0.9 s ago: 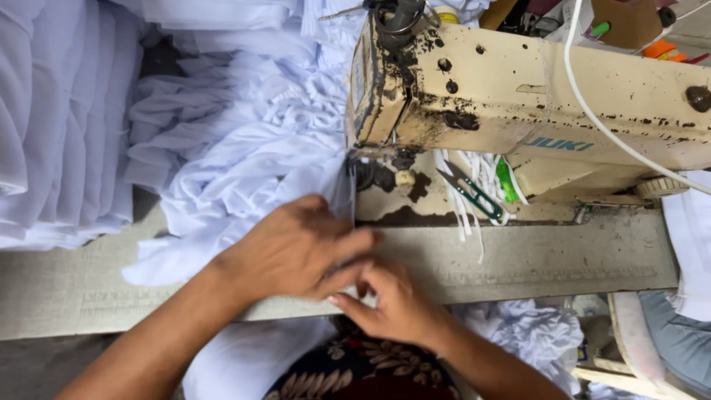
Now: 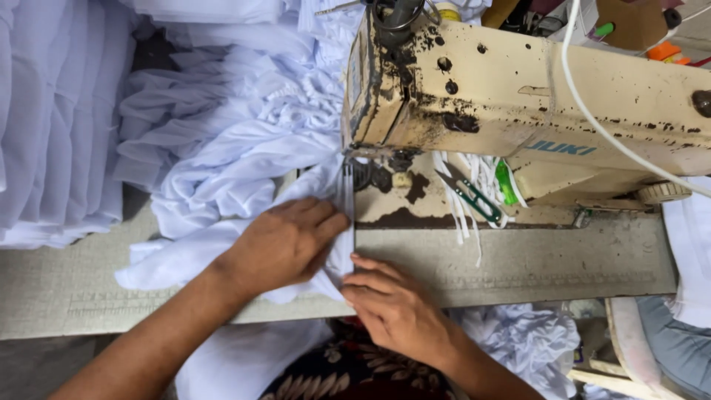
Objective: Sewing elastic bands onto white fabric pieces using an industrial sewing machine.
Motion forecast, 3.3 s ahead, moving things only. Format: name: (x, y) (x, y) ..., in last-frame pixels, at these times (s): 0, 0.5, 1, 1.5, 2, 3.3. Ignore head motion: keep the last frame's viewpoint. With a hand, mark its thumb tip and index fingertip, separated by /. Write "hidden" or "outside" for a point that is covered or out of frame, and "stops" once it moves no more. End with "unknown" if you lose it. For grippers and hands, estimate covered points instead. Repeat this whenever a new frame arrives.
white fabric piece: (244, 209) (224, 192) (242, 189) (266, 229) (245, 204) (241, 191)
left hand: (330, 242)/(339, 227) (322, 204)/(335, 194) (346, 273)/(349, 247) (343, 329)/(365, 303) (328, 243)/(351, 223) (340, 222)/(359, 202)
right hand: (352, 295)/(342, 289) (350, 224)/(340, 225) (330, 283)/(340, 275) (367, 286)/(373, 236) (348, 292)/(343, 288) (353, 266)/(344, 262)

